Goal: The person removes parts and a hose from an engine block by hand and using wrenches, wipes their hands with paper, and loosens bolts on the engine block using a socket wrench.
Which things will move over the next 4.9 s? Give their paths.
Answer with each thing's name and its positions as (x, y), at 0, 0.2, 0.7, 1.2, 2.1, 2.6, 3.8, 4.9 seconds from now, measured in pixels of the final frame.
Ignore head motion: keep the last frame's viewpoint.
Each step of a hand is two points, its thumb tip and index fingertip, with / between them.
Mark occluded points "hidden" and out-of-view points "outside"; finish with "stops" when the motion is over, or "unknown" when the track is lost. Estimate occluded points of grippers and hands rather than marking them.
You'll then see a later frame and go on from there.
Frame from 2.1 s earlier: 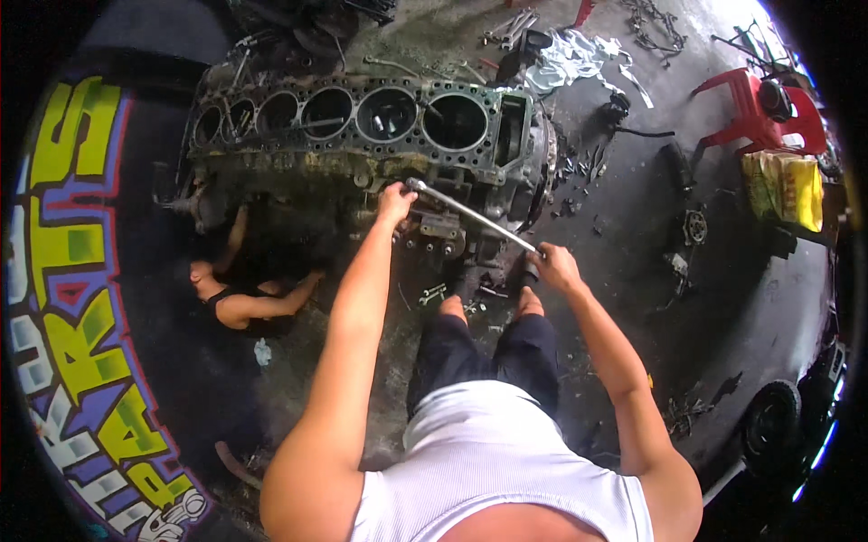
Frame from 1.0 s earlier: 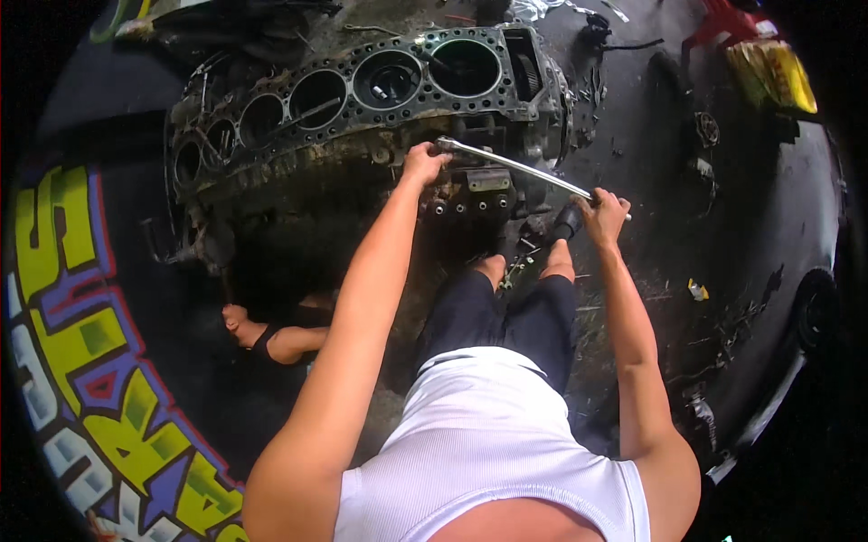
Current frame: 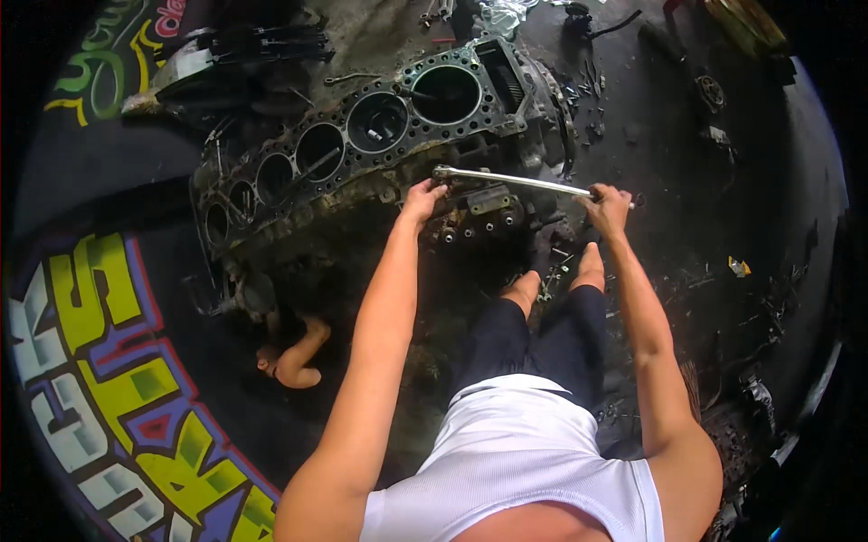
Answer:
long steel socket wrench bar: (532, 183) (515, 186) (570, 180) (582, 214) (512, 155) (489, 144) (521, 123) (672, 251)
small dark socket: (437, 183) (436, 184) (447, 168) (429, 182) (388, 261) hidden hidden hidden
small dark socket: hidden hidden hidden hidden hidden hidden (308, 164) (567, 206)
left hand: (446, 185)/(447, 179) (445, 181)/(446, 176) (458, 167)/(451, 162) (436, 174)/(426, 167) (387, 251)/(374, 249) (248, 200)/(245, 199) (291, 170)/(291, 134) (572, 125)/(583, 188)
right hand: (576, 199)/(592, 194) (563, 213)/(574, 214) (618, 240)/(627, 242) (626, 268)/(634, 274) (572, 198)/(583, 210) (554, 188)/(573, 206) (631, 218)/(655, 211) (706, 297)/(720, 296)

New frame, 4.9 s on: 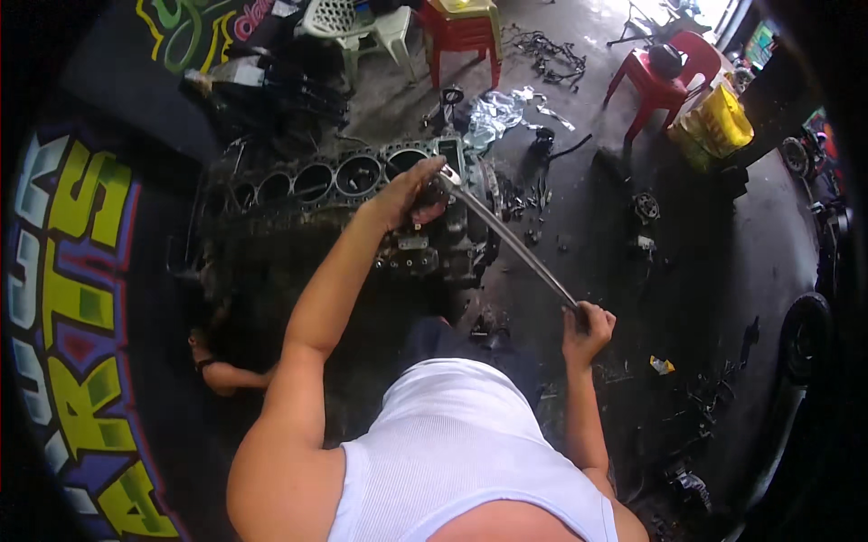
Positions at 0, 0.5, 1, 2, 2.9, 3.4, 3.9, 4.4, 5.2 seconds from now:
long steel socket wrench bar: (513, 241) (461, 228) (450, 240) (414, 283) (456, 270) (448, 279) (477, 261) (479, 281) (287, 154)
small dark socket: (433, 194) (393, 180) hidden hidden hidden hidden hidden hidden hidden
left hand: (436, 151)/(445, 188) (400, 152)/(431, 181) (412, 178)/(425, 188) (398, 230)/(409, 221) (401, 219)/(409, 207) (426, 219)/(432, 204) (421, 219)/(431, 201) (432, 224)/(450, 205) (414, 226)/(395, 205)
right hand: (567, 302)/(581, 301) (523, 293)/(534, 290) (489, 306)/(497, 298) (430, 350)/(441, 332) (496, 304)/(505, 303) (487, 316)/(495, 333) (554, 271)/(546, 282) (564, 316)/(561, 315) (280, 153)/(291, 148)

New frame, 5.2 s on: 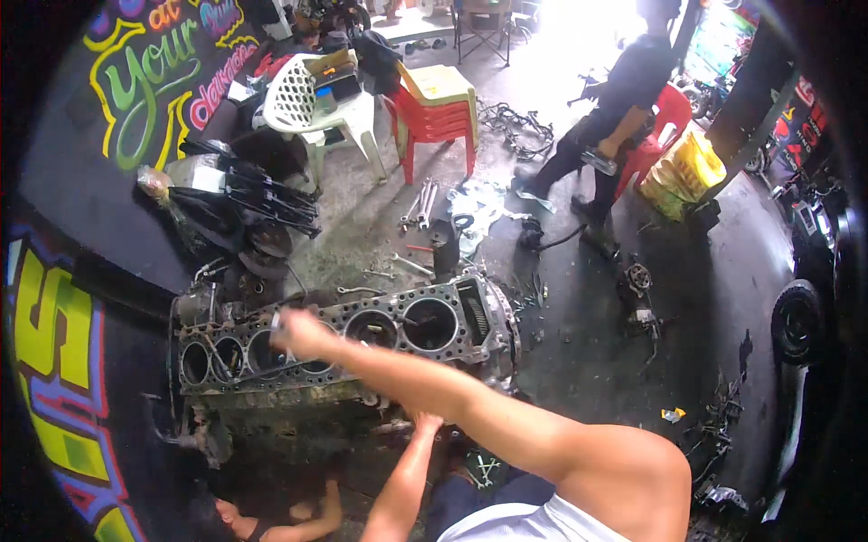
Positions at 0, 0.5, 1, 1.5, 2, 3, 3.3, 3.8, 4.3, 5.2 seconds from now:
long steel socket wrench bar: (282, 325) (457, 441) (518, 412) (474, 358) (439, 351) (471, 400) (487, 409) (490, 440) (488, 450) (511, 397)
left hand: (443, 386)/(418, 365) (448, 400)/(453, 383) (452, 387)/(462, 375) (457, 387)/(444, 376) (456, 376)/(446, 355) (428, 385)/(428, 370) (433, 381)/(433, 367) (435, 381)/(435, 371) (450, 352)/(443, 337) (444, 348)/(439, 333)
right hand: (278, 334)/(287, 321) (432, 518)/(447, 509) (567, 421)/(565, 419) (498, 308)/(493, 321) (384, 378)/(406, 377) (487, 410)/(491, 428) (512, 430)/(519, 443) (526, 485)/(526, 482) (527, 500)/(526, 488) (606, 383)/(599, 392)

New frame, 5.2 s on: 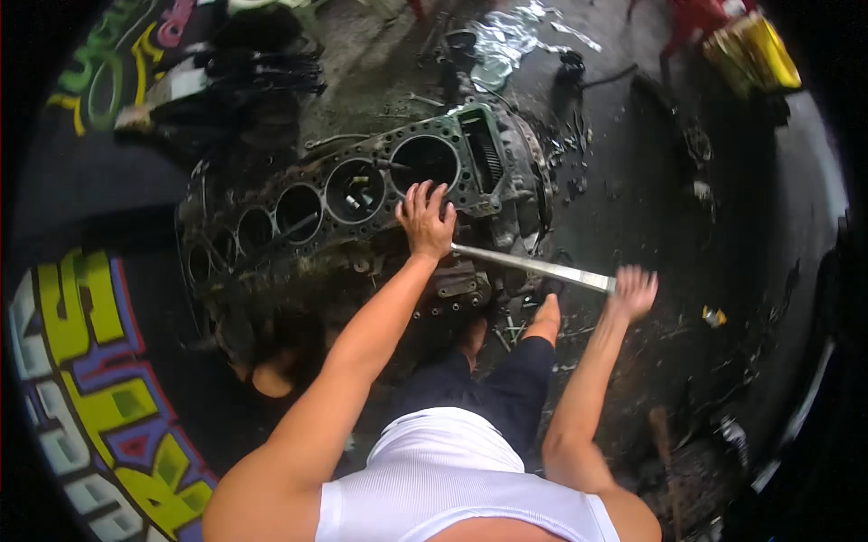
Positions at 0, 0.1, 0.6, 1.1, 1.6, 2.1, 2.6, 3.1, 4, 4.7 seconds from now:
long steel socket wrench bar: (536, 267) (527, 186) (418, 305) (529, 262) (458, 197) (465, 210) (485, 209) (452, 176) (470, 217) (440, 260)
left hand: (449, 202)/(442, 183) (456, 210)/(445, 191) (455, 262)/(451, 243) (466, 249)/(459, 234) (464, 236)/(451, 223) (461, 243)/(452, 226) (458, 233)/(454, 226) (453, 241)/(444, 237) (449, 231)/(432, 232) (429, 273)/(418, 273)
right hand: (653, 273)/(642, 284) (617, 88)/(610, 99) (297, 414)/(312, 390) (513, 383)/(514, 378) (303, 240)/(353, 260) (321, 246)/(365, 272) (266, 259)/(342, 291) (377, 167)/(409, 174) (479, 255)/(472, 225) (668, 231)/(671, 221)

